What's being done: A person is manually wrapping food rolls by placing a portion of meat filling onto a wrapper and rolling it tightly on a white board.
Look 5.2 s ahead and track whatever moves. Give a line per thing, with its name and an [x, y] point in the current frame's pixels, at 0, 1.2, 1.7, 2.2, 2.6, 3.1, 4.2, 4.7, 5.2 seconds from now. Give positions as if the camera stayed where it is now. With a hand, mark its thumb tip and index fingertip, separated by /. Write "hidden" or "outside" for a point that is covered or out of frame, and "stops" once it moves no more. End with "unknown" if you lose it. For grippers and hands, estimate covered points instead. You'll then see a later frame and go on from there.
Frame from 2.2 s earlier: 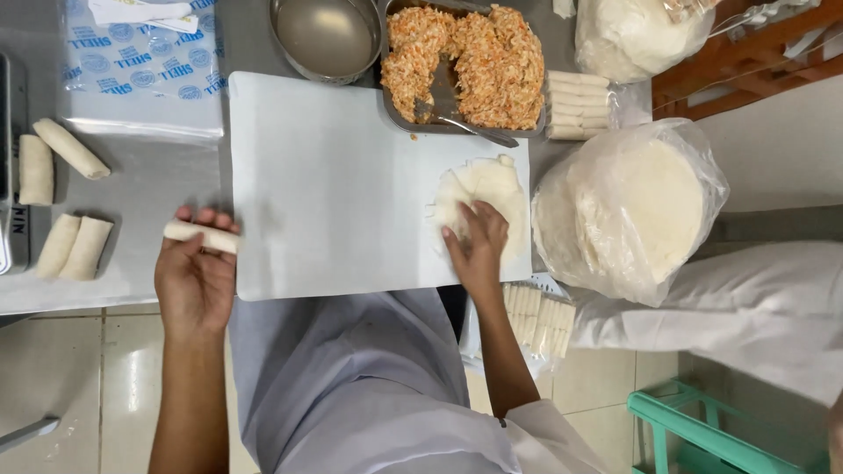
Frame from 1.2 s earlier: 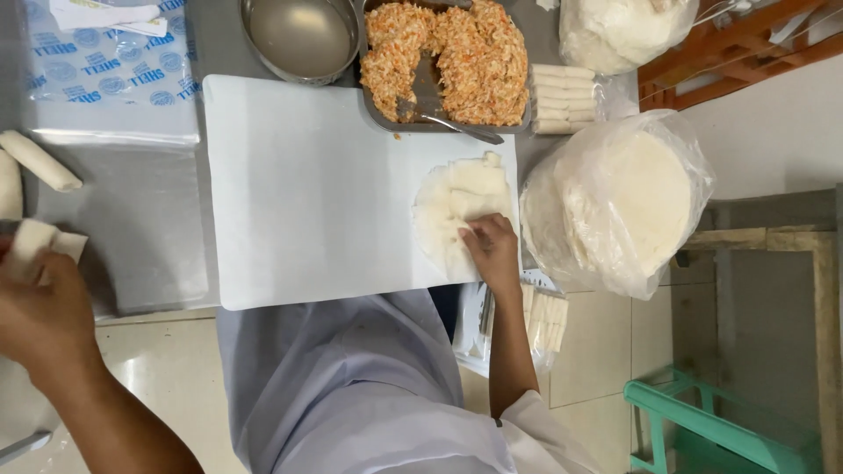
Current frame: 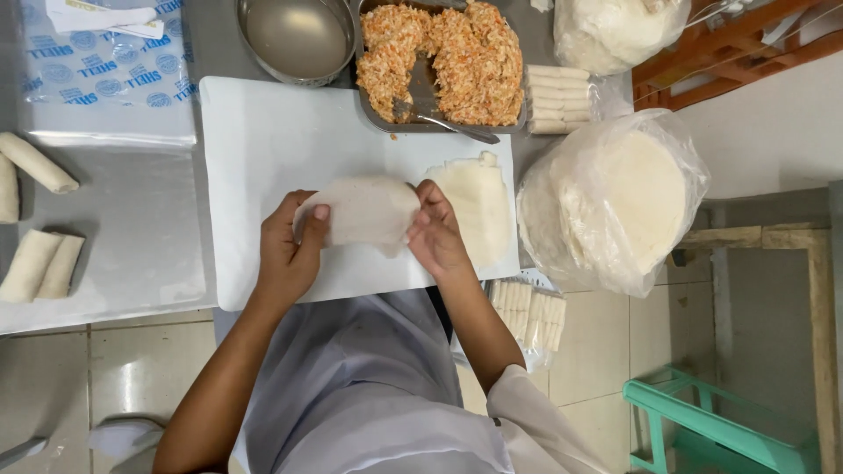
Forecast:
spring roll wrapper: [361, 213] [300, 223] [283, 234] [288, 235] [288, 233] [300, 225] [331, 237] [308, 236] [309, 232]
left hand: [321, 204]/[334, 208] [272, 187]/[289, 189] [250, 192]/[267, 190] [257, 199]/[280, 191] [255, 195]/[274, 191] [257, 186]/[274, 183] [273, 227]/[275, 233] [257, 231]/[242, 208] [281, 280]/[260, 239]
right hand: [417, 207]/[417, 199] [317, 267]/[313, 243] [298, 273]/[296, 248] [304, 264]/[303, 250] [309, 259]/[308, 252] [343, 232]/[339, 230] [377, 204]/[372, 196] [321, 140]/[326, 108] [293, 145]/[292, 85]

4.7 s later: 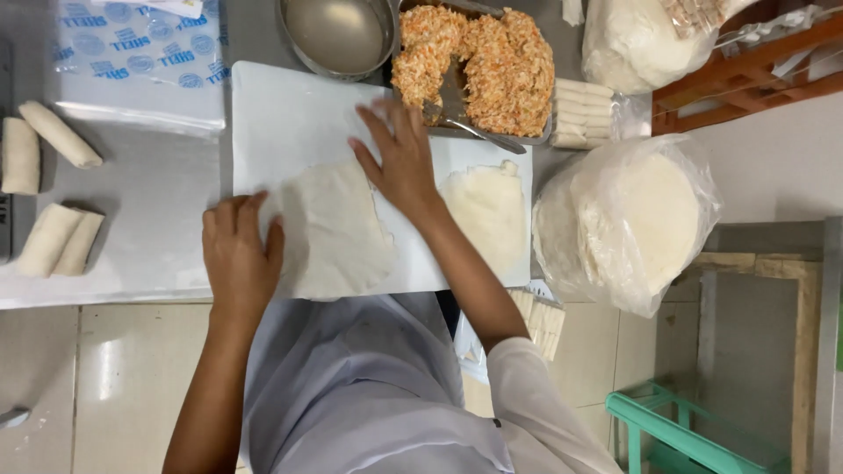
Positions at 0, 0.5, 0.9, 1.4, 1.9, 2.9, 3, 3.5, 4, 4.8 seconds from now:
metal fork: [476, 134] [476, 134] [476, 134] [502, 112] [473, 118] [473, 117] [470, 118] [480, 132] [408, 250] [421, 234]
portion of meat filling: hidden hidden hidden hidden hidden hidden hidden [436, 105] [344, 264] [347, 268]
left hand: [277, 220]/[265, 196] [296, 271]/[280, 229] [348, 284]/[306, 234] [332, 303]/[299, 256] [329, 290]/[306, 253] [334, 294]/[321, 264] [333, 294]/[320, 265] [316, 297]/[319, 283] [315, 292]/[318, 292] [317, 288]/[317, 292]
right hand: [350, 135]/[359, 103] [322, 137]/[329, 76] [341, 187]/[343, 155] [507, 123]/[503, 119] [474, 114]/[504, 132] [473, 117]/[487, 128] [471, 116]/[481, 131] [486, 133]/[492, 149] [420, 249]/[438, 249] [440, 220]/[449, 226]

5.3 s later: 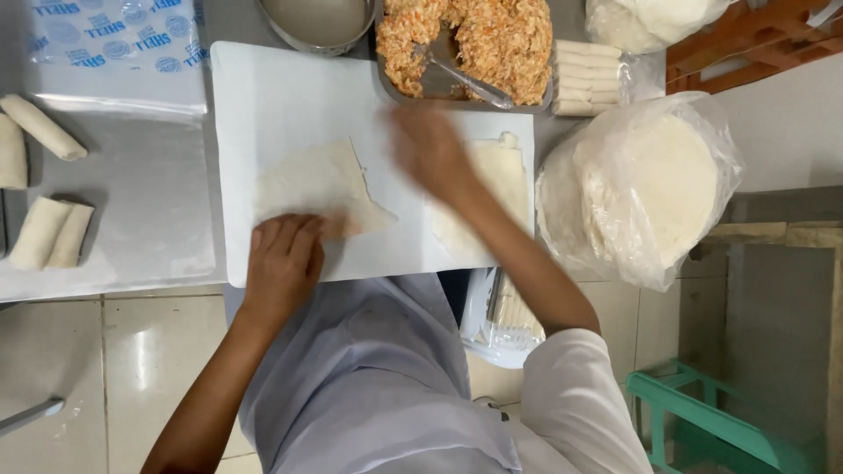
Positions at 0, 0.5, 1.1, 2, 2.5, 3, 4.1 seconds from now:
left hand: [316, 235]/[319, 219] [303, 246]/[301, 224] [298, 255]/[305, 236] [328, 236]/[328, 225] [330, 237]/[333, 224] [334, 239]/[336, 221] [316, 227]/[317, 216]
right hand: [396, 154]/[387, 128] [362, 232]/[345, 213] [377, 224]/[366, 216] [336, 221]/[328, 204] [290, 63]/[313, 38] [325, 197]/[309, 145] [340, 218]/[331, 211]

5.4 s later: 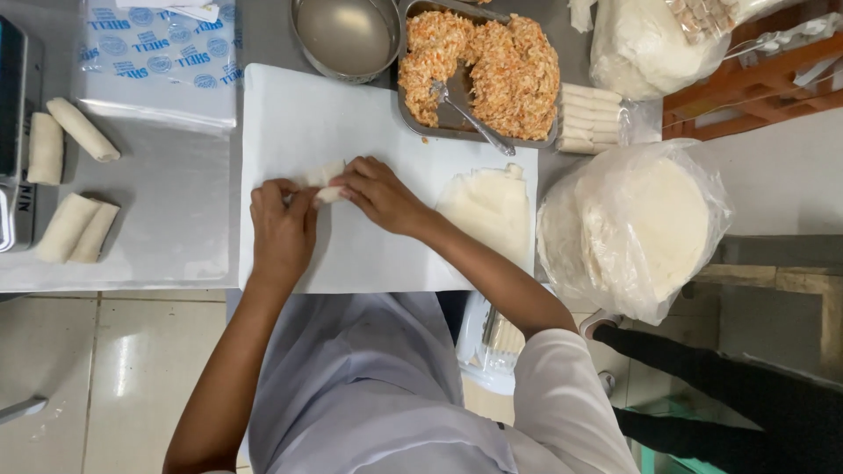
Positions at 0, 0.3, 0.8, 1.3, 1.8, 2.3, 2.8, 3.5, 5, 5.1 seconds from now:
spring roll wrapper: [324, 184] [324, 184] [317, 176] [315, 160] [248, 236] [57, 128] stops
round spring roll wrapper: [487, 213] [487, 213] [487, 213] [487, 213] [487, 213] [487, 216] [453, 245] [334, 212] stops
metal fork: [473, 120] [473, 120] [473, 120] [473, 120] [473, 120] [473, 120] [473, 120] [473, 120] [492, 92] [493, 104]
left hand: [310, 202]/[310, 196] [299, 179]/[297, 187] [303, 187]/[303, 176] [312, 173]/[294, 158] [214, 193]/[233, 193] [226, 167]/[145, 123] [410, 231]/[407, 201] [295, 267]/[254, 235] [337, 255]/[313, 225] [336, 256]/[313, 226]
right hand: [342, 190]/[331, 183] [335, 179]/[330, 180] [337, 174]/[323, 167] [329, 169]/[316, 144] [350, 252]/[342, 220] [469, 239]/[468, 225] [510, 234]/[490, 215] [359, 132]/[356, 121] [504, 100]/[500, 114] [496, 114]/[497, 121]

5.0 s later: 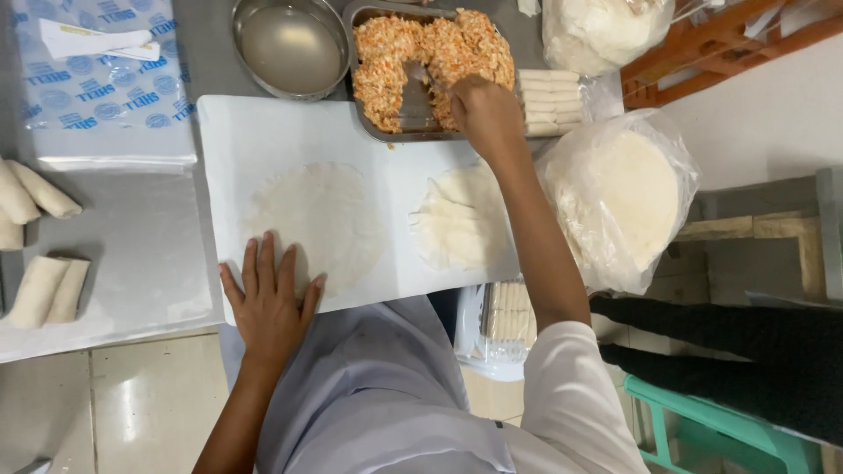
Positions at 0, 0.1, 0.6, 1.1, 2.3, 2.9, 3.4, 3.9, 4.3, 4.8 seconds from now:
metal fork: [450, 92] [453, 104] [473, 115] [453, 121] [392, 250] [375, 240] [370, 236] [435, 126] [435, 138] [435, 138]
portion of meat filling: hidden hidden hidden hidden [330, 267] [334, 271] [334, 271] [327, 247] hidden hidden
left hand: [321, 274]/[292, 247] [319, 275]/[293, 248] [320, 274]/[296, 250] [321, 274]/[296, 250] [310, 302]/[312, 304] [313, 304]/[311, 306] [313, 303]/[314, 304] [293, 255]/[289, 244] [323, 268]/[322, 248] [296, 280]/[301, 257]
right hand: [464, 98]/[463, 111] [458, 113]/[460, 119] [465, 119]/[475, 124] [458, 126]/[453, 132] [402, 247]/[418, 252] [386, 241]/[400, 244] [383, 234]/[397, 236] [401, 106]/[400, 88] [338, 260]/[317, 237] [363, 248]/[350, 239]

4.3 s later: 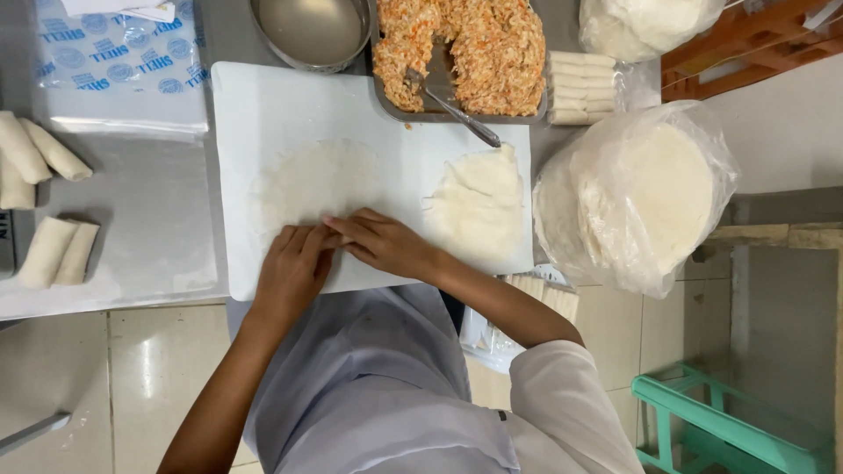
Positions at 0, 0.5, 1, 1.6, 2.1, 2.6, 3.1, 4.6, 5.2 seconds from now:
round spring roll wrapper: [320, 192] [319, 196] [319, 194] [310, 189] [318, 188] [319, 191] [320, 192] [317, 178] [313, 168]
left hand: [329, 250]/[329, 229] [301, 260]/[307, 237] [301, 251]/[304, 232] [299, 235]/[303, 229] [326, 230]/[329, 222] [333, 235]/[332, 219] [335, 234]/[334, 219] [320, 215]/[318, 204] [305, 190]/[305, 187]
right hand: [344, 242]/[323, 217] [370, 232]/[357, 221] [383, 219]/[372, 217] [331, 227]/[323, 224] [295, 87]/[313, 62] [326, 198]/[311, 149] [328, 199]/[299, 150] [331, 211]/[330, 209] [326, 194]/[319, 186]

